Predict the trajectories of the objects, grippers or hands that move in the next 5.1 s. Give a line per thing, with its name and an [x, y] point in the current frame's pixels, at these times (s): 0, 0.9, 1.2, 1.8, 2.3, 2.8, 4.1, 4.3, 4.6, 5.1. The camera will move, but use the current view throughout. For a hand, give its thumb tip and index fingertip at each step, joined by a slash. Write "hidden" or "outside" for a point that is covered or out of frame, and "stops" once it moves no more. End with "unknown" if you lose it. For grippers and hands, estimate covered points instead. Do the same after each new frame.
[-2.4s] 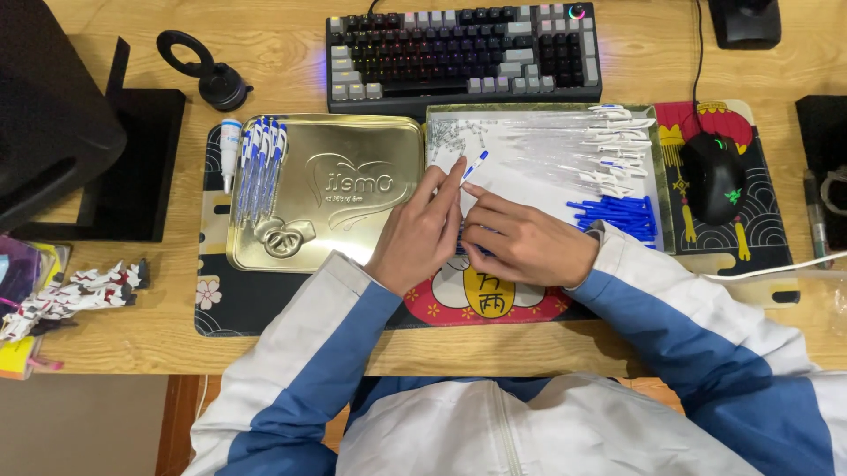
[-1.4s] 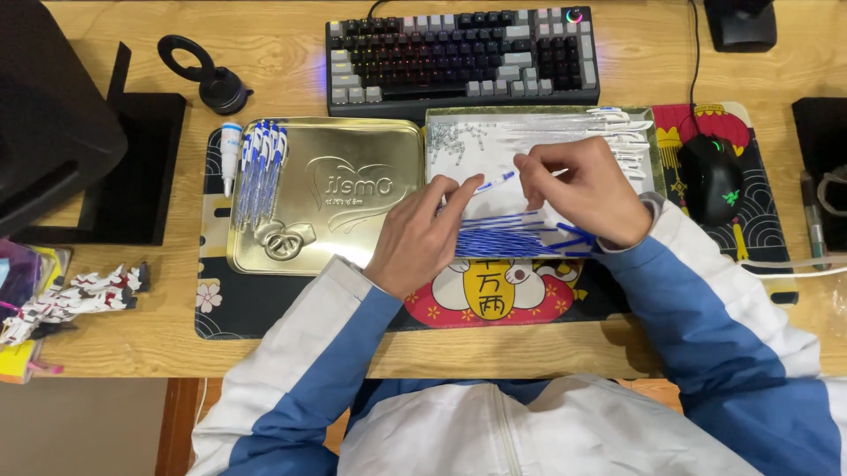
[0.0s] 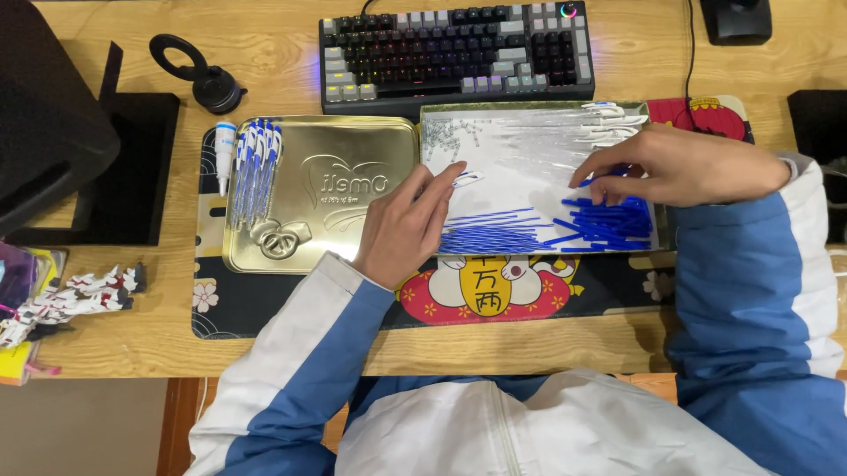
clear pen with white clip: [443, 188] [448, 193] [456, 204] [425, 173] [408, 147] [471, 172] [583, 125] stops
blue pen plunger: [594, 181] [599, 212] hidden hidden hidden hidden hidden hidden hidden hidden
thin blue ink refill: hidden hidden hidden [490, 178] [492, 216] [503, 208] stops
left hand: [442, 193]/[461, 165] [451, 196]/[467, 171] [450, 208]/[477, 199] [425, 180]/[445, 176] [416, 151]/[431, 145] [465, 180]/[481, 157] [400, 169]/[406, 138] [351, 160]/[328, 130] [321, 166]/[296, 144] [285, 166]/[255, 147]
right hand: [596, 191]/[571, 187] [606, 214]/[600, 211] [528, 209]/[522, 189] [523, 187]/[519, 185] [529, 212]/[526, 210] [496, 187]/[491, 169] [614, 129]/[623, 117] [609, 128]/[618, 118] stops

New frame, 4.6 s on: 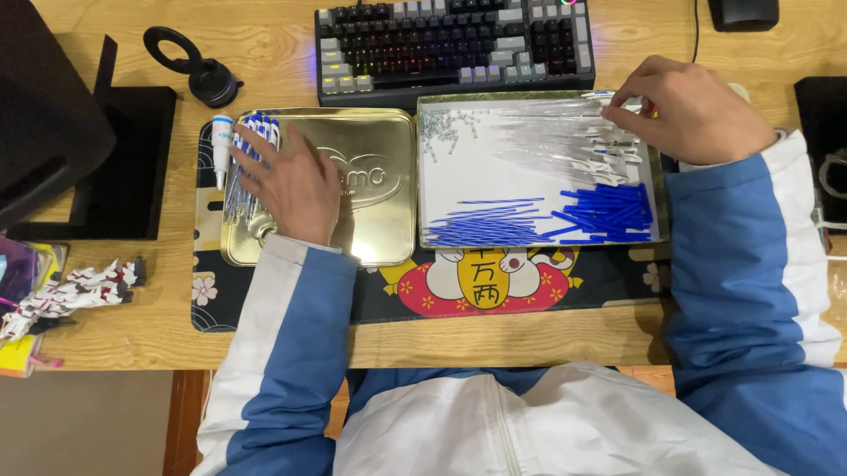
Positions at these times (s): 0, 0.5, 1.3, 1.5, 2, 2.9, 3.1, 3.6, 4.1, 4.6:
clear pen with white clip: hidden hidden hidden hidden hidden [321, 136] [311, 145] [291, 160] [379, 153] [433, 177]
blue pen plunger: hidden hidden hidden hidden hidden hidden hidden hidden [397, 117] [458, 147]
left hand: [318, 159]/[292, 137] [282, 160]/[251, 140] [223, 160]/[197, 131] [251, 148]/[242, 138] [280, 155]/[262, 130] [315, 125]/[314, 94] [310, 138]/[308, 113] [286, 163]/[287, 141] [378, 157]/[382, 120] [432, 177]/[450, 145]
right hand: [609, 114]/[619, 109] [609, 113]/[617, 109] [604, 115]/[618, 111] [603, 118]/[613, 115] [603, 118]/[612, 116] [556, 137]/[554, 128] [540, 156]/[538, 149] [542, 172]/[538, 162] [499, 195]/[503, 195] [448, 238]/[453, 236]

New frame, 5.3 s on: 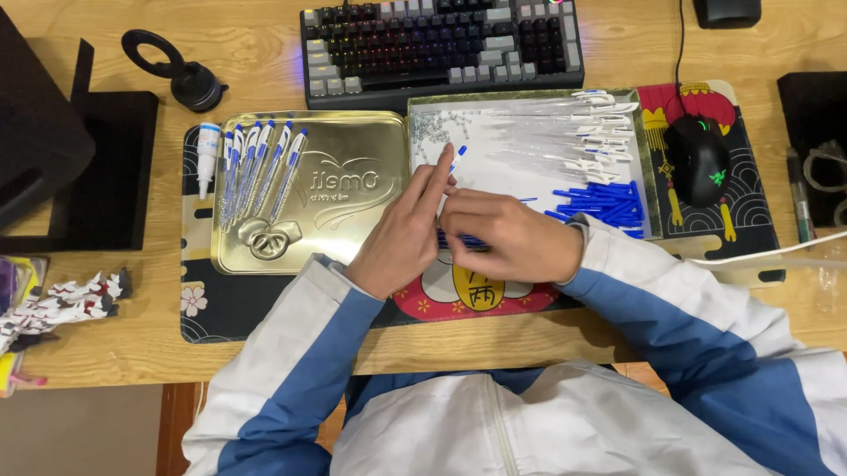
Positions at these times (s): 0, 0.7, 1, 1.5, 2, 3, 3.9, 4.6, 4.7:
clear pen with white clip: [441, 180] [452, 202] [428, 201] [436, 203] [445, 203] [402, 145] [463, 176] [553, 107] [557, 111]
blue pen plunger: [462, 151] [484, 185] [509, 155] [602, 187] hidden hidden hidden hidden hidden
thin blue ink refill: hidden hidden hidden hidden hidden [484, 170] hidden [494, 201] [494, 201]
left hand: [424, 215]/[453, 148] [449, 211]/[479, 179] [440, 200]/[465, 173] [444, 207]/[466, 178] [430, 207]/[478, 188] [405, 144]/[431, 142] [467, 179]/[474, 163] [391, 147]/[402, 121] [388, 148]/[396, 124]
right hand: [449, 245]/[443, 244] [483, 173]/[497, 208] [534, 143]/[524, 161] [613, 199]/[592, 183] [576, 196]/[570, 179] [521, 180]/[510, 175] [492, 177]/[482, 168] [569, 109]/[567, 98] [571, 115]/[570, 102]

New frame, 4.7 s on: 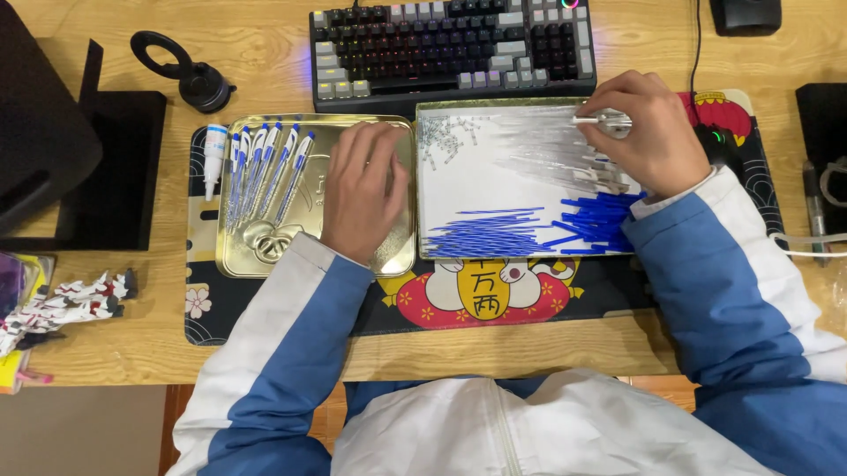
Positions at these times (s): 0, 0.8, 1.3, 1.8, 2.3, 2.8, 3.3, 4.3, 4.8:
clear pen with white clip: [295, 178] [295, 178] [297, 174] [299, 170] [316, 164] [435, 179] stops
clear pen with white clip: [265, 171] [265, 171] [272, 168] [278, 166] [284, 164] [282, 172] stops
left hand: [393, 156]/[402, 133] [360, 150]/[361, 145] [314, 150]/[301, 131] [297, 167]/[298, 143] [325, 156]/[303, 146] [448, 187]/[456, 143] [434, 189]/[451, 140] [432, 200]/[450, 145] [433, 201]/[451, 147]
right hand: [580, 125]/[579, 111] [591, 124]/[587, 109] [598, 113]/[597, 103] [590, 120]/[586, 112] [561, 138]/[554, 130] [461, 240]/[456, 239] [448, 243]/[443, 239] [453, 243]/[456, 240] [449, 244]/[454, 241]

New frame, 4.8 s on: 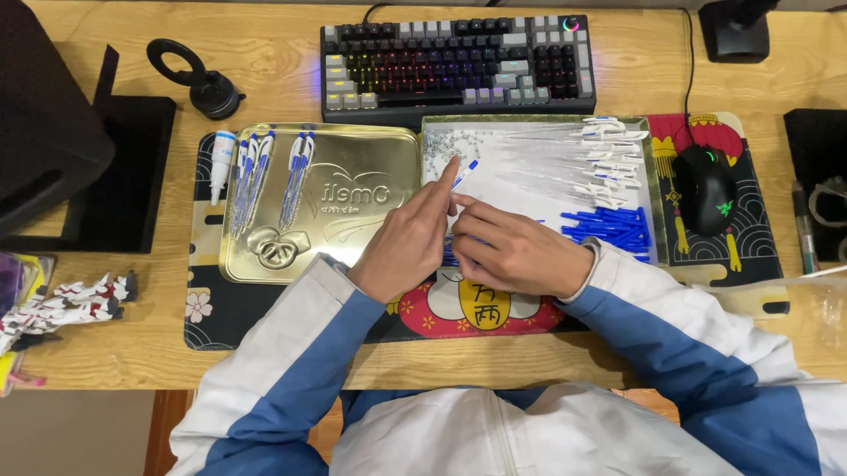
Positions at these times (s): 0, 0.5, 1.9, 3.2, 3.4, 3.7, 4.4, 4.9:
clear pen with white clip: [450, 190] [451, 195] [454, 188] [439, 213] [442, 215] [442, 209] [444, 211] [411, 162]
blue pen plunger: [472, 165] [473, 172] [474, 160] [586, 211] [589, 223] [588, 224] hidden hidden
left hand: [440, 210]/[459, 158] [442, 220]/[463, 163] [443, 212]/[464, 161] [453, 213]/[470, 188] [456, 214]/[472, 190] [452, 216]/[473, 193] [446, 215]/[462, 214] [416, 165]/[438, 158]
right hand: [455, 252]/[460, 249] [456, 254]/[454, 251] [453, 252]/[455, 251] [595, 216]/[581, 211] [605, 226]/[591, 226] [602, 226]/[589, 221] [480, 222]/[477, 216] [521, 196]/[517, 195]

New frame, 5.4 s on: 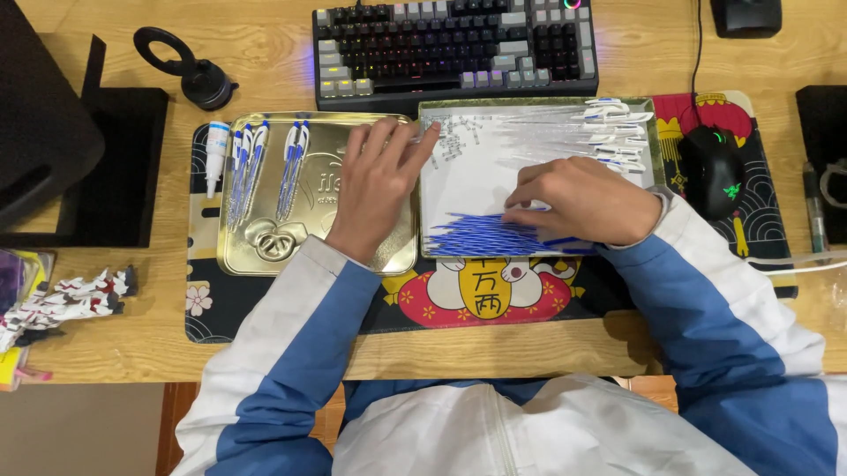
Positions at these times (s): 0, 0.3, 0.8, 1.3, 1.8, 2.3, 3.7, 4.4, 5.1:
clear pen with white clip: [408, 140] [463, 172] [558, 119] [580, 122] [585, 119] [573, 122] hidden hidden hidden
clear pen with white clip: [295, 169] [295, 169] [295, 169] [295, 169] [296, 169] [347, 160] [446, 159] [441, 162] [442, 166]
clear pen with white clip: [287, 169] [287, 169] [287, 169] [287, 169] [317, 164] [339, 160] [391, 182] stops
left hand: [413, 146]/[435, 134] [463, 181]/[472, 160] [425, 169]/[431, 138] [407, 165]/[419, 146] [332, 148]/[314, 121] [339, 175]/[340, 139] [434, 188]/[446, 135] [432, 189]/[446, 141] [438, 199]/[448, 147]
right hand: [510, 216]/[517, 211] [486, 184]/[480, 168] [577, 124]/[578, 111] [603, 136]/[603, 114] [605, 122]/[612, 110] [591, 127]/[597, 121] [446, 225]/[472, 236] [450, 218]/[467, 233] [448, 219]/[464, 229]

